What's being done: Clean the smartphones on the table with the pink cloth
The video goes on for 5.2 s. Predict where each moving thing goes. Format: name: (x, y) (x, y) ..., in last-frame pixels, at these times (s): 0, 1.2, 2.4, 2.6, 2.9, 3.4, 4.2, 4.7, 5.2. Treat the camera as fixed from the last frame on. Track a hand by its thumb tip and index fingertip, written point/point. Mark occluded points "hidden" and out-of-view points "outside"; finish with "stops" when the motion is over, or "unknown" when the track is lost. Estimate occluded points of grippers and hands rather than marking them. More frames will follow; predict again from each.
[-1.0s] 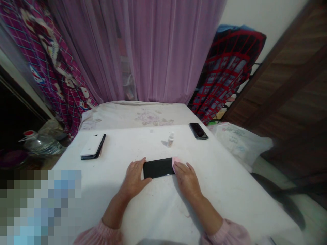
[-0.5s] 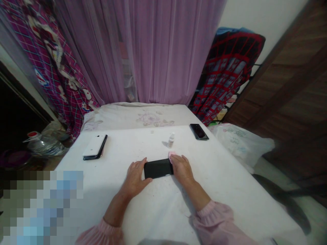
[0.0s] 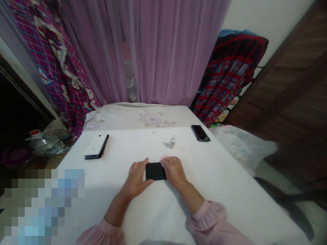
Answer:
black smartphone: (161, 170) (161, 170) (160, 170) (162, 169) (162, 173) (162, 175) (160, 177) (161, 176) (155, 173)
small pink cloth: (163, 160) (176, 164) (165, 167) (180, 164) (180, 165) (177, 167) (159, 167) (176, 162) (171, 163)
left hand: (149, 179)/(149, 159) (152, 180)/(151, 163) (153, 180)/(151, 164) (153, 180)/(151, 164) (152, 183)/(152, 166) (156, 185)/(153, 166) (155, 187)/(153, 169) (152, 186)/(150, 169) (144, 185)/(142, 167)
right hand: (163, 163)/(160, 164) (177, 172)/(173, 169) (168, 175)/(163, 173) (181, 172)/(176, 169) (184, 169)/(180, 166) (179, 171)/(174, 168) (160, 169)/(156, 170) (177, 165)/(173, 164) (172, 168)/(167, 165)

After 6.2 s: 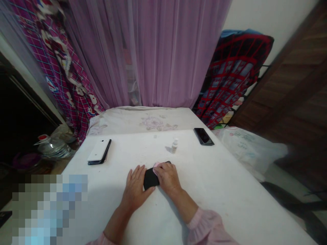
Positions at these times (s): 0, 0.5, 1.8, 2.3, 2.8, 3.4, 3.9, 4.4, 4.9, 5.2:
small pink cloth: (156, 167) (170, 163) (172, 165) (163, 187) (161, 169) (161, 168) (157, 159) (161, 160) (158, 160) (161, 160)
left hand: (152, 186)/(147, 169) (146, 187)/(143, 171) (147, 186)/(144, 169) (143, 174)/(145, 170) (152, 187)/(147, 171) (150, 187)/(148, 171) (150, 186)/(145, 169) (150, 186)/(145, 168) (151, 186)/(144, 167) (146, 188)/(139, 171)
right hand: (157, 169)/(154, 170) (169, 164)/(167, 164) (172, 166)/(168, 165) (167, 183)/(161, 184) (159, 175)/(155, 174) (160, 171)/(157, 170) (158, 159)/(157, 161) (160, 162)/(158, 163) (157, 164)/(155, 165) (162, 161)/(160, 162)

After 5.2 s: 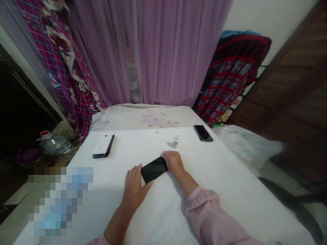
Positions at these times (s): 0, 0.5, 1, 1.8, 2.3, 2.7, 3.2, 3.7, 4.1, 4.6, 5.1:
black smartphone: (155, 169) (157, 168) (156, 169) (157, 169) (161, 167) (160, 167) (160, 167) (159, 168) (157, 169) (162, 170) (162, 171)
small pink cloth: (163, 154) (144, 165) (166, 156) (169, 157) (175, 155) (167, 156) (174, 159) (179, 164) (177, 166) (168, 160) (167, 165)
left hand: (148, 180)/(142, 164) (147, 179)/(140, 161) (148, 180)/(142, 163) (148, 180)/(144, 164) (149, 180)/(150, 163) (149, 180)/(150, 164) (149, 180)/(149, 164) (149, 180)/(147, 164) (152, 181)/(146, 167) (156, 189)/(161, 183) (167, 189)/(167, 178)
right hand: (163, 155)/(162, 157) (144, 166)/(144, 166) (166, 156)/(165, 157) (170, 157)/(167, 158) (174, 154)/(171, 153) (167, 157)/(163, 156) (174, 156)/(171, 157) (179, 162)/(177, 164) (179, 163)/(176, 162) (171, 158)/(167, 158) (166, 166)/(162, 166)

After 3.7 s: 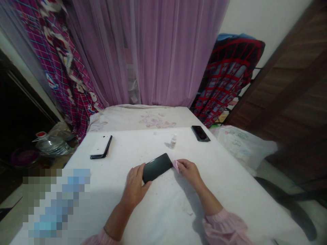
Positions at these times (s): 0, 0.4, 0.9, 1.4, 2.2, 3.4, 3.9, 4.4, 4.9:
black smartphone: (157, 168) (155, 169) (160, 171) stops
small pink cloth: (176, 165) (175, 166) (166, 160) (165, 165) (163, 165) (179, 166) (178, 162) (167, 162) (157, 164)
left hand: (147, 180)/(145, 165) (150, 182)/(144, 168) (154, 189)/(158, 183) (164, 189)/(165, 179) (166, 189)/(165, 178) (161, 183)/(163, 165) (158, 183)/(152, 166) (155, 183)/(152, 167) (157, 181)/(154, 167)
right hand: (176, 162)/(174, 164) (177, 163)/(174, 162) (169, 159)/(165, 158) (164, 167)/(160, 166) (163, 163)/(159, 164) (180, 163)/(177, 161) (178, 160)/(175, 159) (168, 162)/(164, 162) (158, 164)/(156, 165)

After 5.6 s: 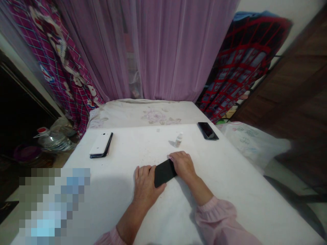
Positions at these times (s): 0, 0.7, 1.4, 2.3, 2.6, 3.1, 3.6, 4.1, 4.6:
small pink cloth: (170, 157) (160, 165) (165, 162) (174, 159) (180, 164) (172, 161) (159, 164) (165, 161) (170, 158)
left hand: (161, 181)/(157, 167) (155, 186)/(153, 170) (155, 185)/(153, 170) (155, 185)/(153, 170) (155, 185)/(152, 170) (155, 184)/(152, 169) (155, 186)/(153, 170) (154, 187)/(152, 168) (152, 186)/(151, 167)
right hand: (170, 158)/(168, 159) (161, 169)/(156, 168) (165, 165)/(161, 164) (176, 158)/(173, 158) (180, 163)/(176, 162) (173, 160)/(170, 159) (161, 165)/(158, 167) (167, 161)/(163, 162) (172, 157)/(169, 158)

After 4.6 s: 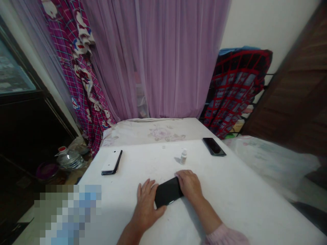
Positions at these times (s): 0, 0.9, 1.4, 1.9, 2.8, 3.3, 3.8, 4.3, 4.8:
small pink cloth: (177, 175) (169, 180) (175, 177) (180, 176) (166, 183) (170, 180) (177, 177) (187, 174) (181, 177)
left hand: (160, 206)/(159, 185) (160, 203)/(158, 185) (161, 203)/(158, 185) (161, 204)/(158, 185) (161, 204)/(159, 186) (161, 204)/(159, 186) (162, 204)/(159, 186) (162, 204)/(159, 186) (164, 210)/(157, 193)
right hand: (180, 175)/(176, 175) (171, 181)/(167, 182) (177, 178)/(173, 179) (181, 177)/(177, 178) (168, 184)/(164, 184) (172, 182)/(168, 182) (178, 179)/(173, 179) (190, 175)/(186, 173) (183, 177)/(179, 176)

